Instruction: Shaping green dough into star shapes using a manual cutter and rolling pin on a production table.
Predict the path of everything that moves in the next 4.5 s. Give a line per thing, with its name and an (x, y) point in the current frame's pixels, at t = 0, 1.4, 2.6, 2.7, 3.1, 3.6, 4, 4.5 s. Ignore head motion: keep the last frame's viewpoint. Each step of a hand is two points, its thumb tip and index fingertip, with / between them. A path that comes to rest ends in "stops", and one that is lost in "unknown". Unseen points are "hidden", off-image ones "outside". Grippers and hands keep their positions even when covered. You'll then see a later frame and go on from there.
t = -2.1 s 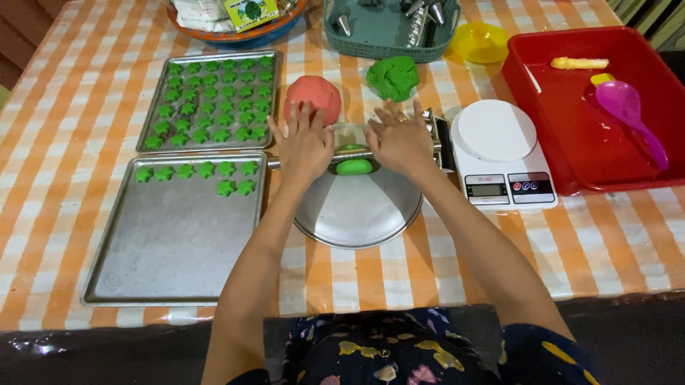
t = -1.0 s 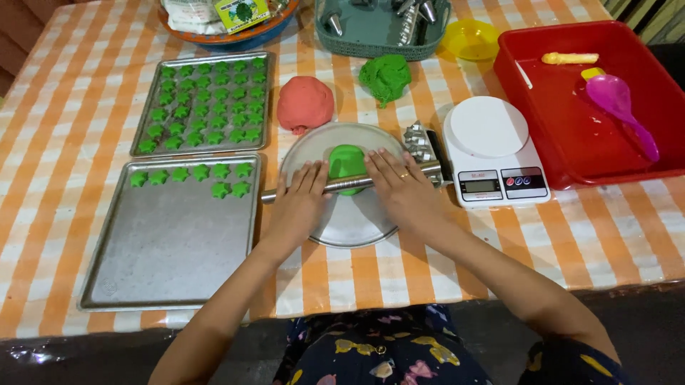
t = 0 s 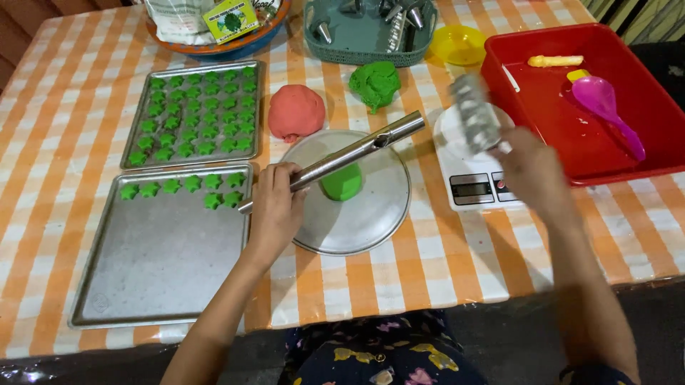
steel rolling pin: (334, 163) (342, 161) (343, 173) (344, 176) (345, 188) (346, 200) (347, 203) (348, 221)
metal star cutter with black handle: (476, 114) (563, 131) stops
left hand: (304, 187)/(300, 171) (309, 126)/(300, 106) (327, 174)/(307, 151) (327, 181)/(308, 157) (328, 214)/(312, 180) (337, 246)/(315, 206) (327, 186)/(319, 182) (344, 158)/(343, 152)
right hand: (496, 153)/(493, 135) (376, 125)/(382, 90) (372, 165)/(378, 141) (374, 173)/(378, 145) (390, 193)/(383, 166) (408, 208)/(393, 191) (401, 206)/(397, 196) (407, 211)/(390, 200)

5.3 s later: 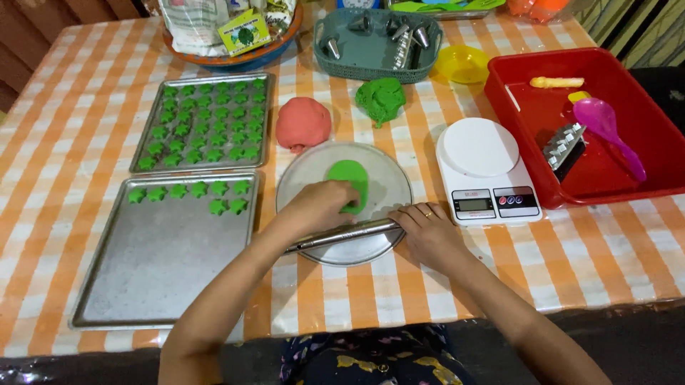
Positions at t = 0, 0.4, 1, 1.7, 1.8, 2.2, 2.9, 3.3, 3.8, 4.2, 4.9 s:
steel rolling pin: (346, 233) (351, 221) (352, 166) (352, 179) (354, 183) (357, 198) (358, 216) (354, 189) (351, 168) (349, 161) (350, 181)
left hand: (352, 220)/(358, 204) (335, 232)/(329, 223) (321, 159)/(322, 158) (328, 166)/(322, 153) (329, 171)/(323, 158) (328, 206)/(320, 181) (333, 257)/(321, 217) (341, 184)/(326, 163) (327, 127)/(313, 106) (306, 111)/(297, 90) (324, 171)/(319, 156)
right hand: (406, 230)/(388, 214) (397, 229)/(396, 212) (387, 141)/(391, 141) (365, 157)/(374, 144) (367, 166)/(375, 153) (377, 199)/(376, 175) (387, 235)/(379, 209) (362, 174)/(370, 143) (359, 123)/(371, 96) (369, 101)/(375, 79) (367, 166)/(375, 155)

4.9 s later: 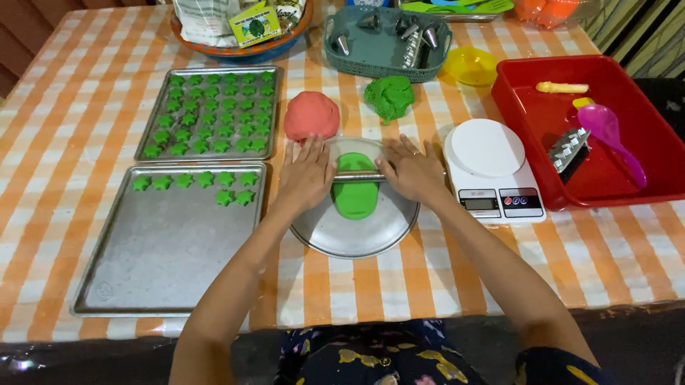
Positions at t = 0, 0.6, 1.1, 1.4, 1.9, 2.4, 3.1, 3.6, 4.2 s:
steel rolling pin: (360, 175) (365, 200) (366, 212) (370, 218) (369, 233) (369, 237) (372, 237) (377, 196) (360, 164)
left hand: (335, 165)/(329, 149) (333, 221)/(327, 189) (330, 249)/(328, 216) (329, 231)/(324, 230) (355, 167)/(354, 163) (357, 167)/(359, 161) (354, 196)/(366, 191) (341, 189)/(342, 181) (321, 141)/(325, 137)
right hand: (378, 161)/(384, 151) (403, 210)/(394, 183) (416, 218)/(396, 201) (418, 220)/(395, 206) (412, 230)/(392, 221) (411, 233)/(395, 222) (411, 228)/(397, 225) (418, 204)/(397, 187) (377, 124)/(387, 122)

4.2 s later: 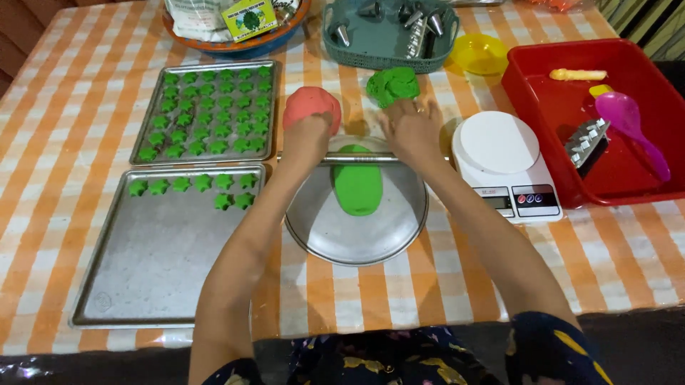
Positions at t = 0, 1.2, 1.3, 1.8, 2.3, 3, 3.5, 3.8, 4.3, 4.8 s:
steel rolling pin: (363, 158) (367, 187) (367, 191) (365, 187) (359, 148) (360, 155) (363, 175) (366, 189) (369, 201) (376, 201)
left hand: (321, 136)/(326, 131) (344, 209)/(338, 177) (343, 220)/(339, 186) (353, 204)/(335, 176) (324, 100)/(309, 69) (329, 125)/(321, 95) (340, 187)/(325, 157) (342, 224)/(328, 184) (340, 235)/(340, 196) (354, 150)/(359, 144)
right hand: (380, 116)/(390, 113) (391, 183)/(394, 158) (396, 195)/(397, 167) (390, 176)/(391, 153) (384, 88)/(393, 53) (377, 118)/(384, 97) (385, 169)/(390, 152) (412, 196)/(400, 173) (414, 207)/(402, 197) (419, 217)/(401, 195)

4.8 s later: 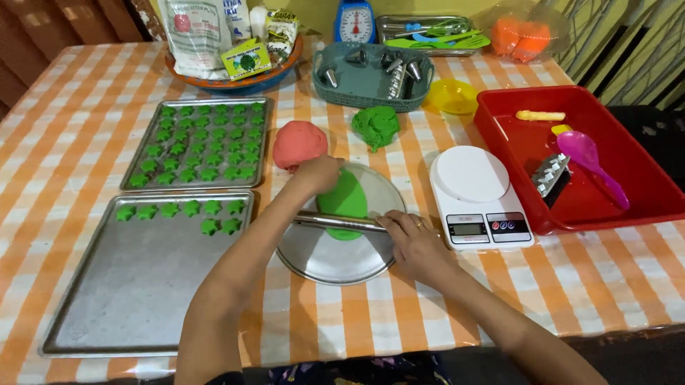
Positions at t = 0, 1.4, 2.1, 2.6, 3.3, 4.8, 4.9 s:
steel rolling pin: (355, 224) (344, 259) (345, 269) (353, 257) (533, 137) (507, 131) (507, 131)
flattened green dough piece: (342, 203) (346, 163) (340, 216) (342, 212) (336, 218) stops
metal star cutter with black handle: (552, 179) (552, 179) (552, 179) (552, 179) hidden (539, 128) (450, 157)
left hand: (336, 177)/(342, 172) (341, 140)/(349, 131) (357, 239)/(358, 236) (374, 228)/(367, 197) (344, 206)/(355, 183) (325, 291)/(332, 274) (323, 290)/(331, 274)
right hand: (396, 239)/(378, 218) (388, 248)/(370, 242) (388, 252)/(371, 249) (411, 243)/(382, 235) (528, 147)/(529, 146) (545, 146)/(545, 126) (456, 168)/(452, 159)

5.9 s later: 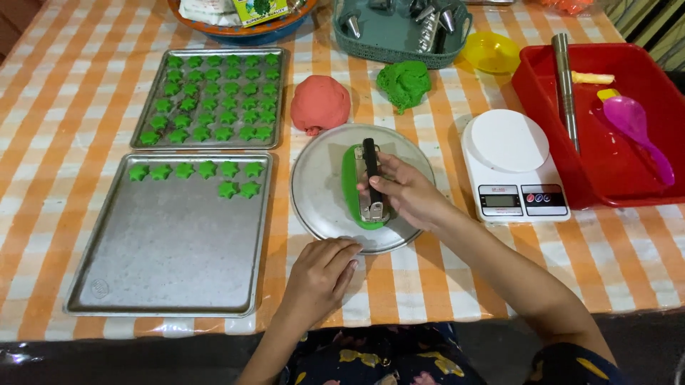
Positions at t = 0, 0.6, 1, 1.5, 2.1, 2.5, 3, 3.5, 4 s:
left hand: (353, 260)/(360, 246) (372, 233)/(386, 207) (425, 152)/(409, 130) (412, 146)/(407, 134) (393, 158)/(406, 144) (385, 151)/(426, 137) (388, 159)/(417, 129) (389, 164)/(412, 143) (387, 163)/(405, 147)
right hand: (373, 181)/(369, 154) (476, 358)/(484, 372) (455, 336)/(447, 328) unknown

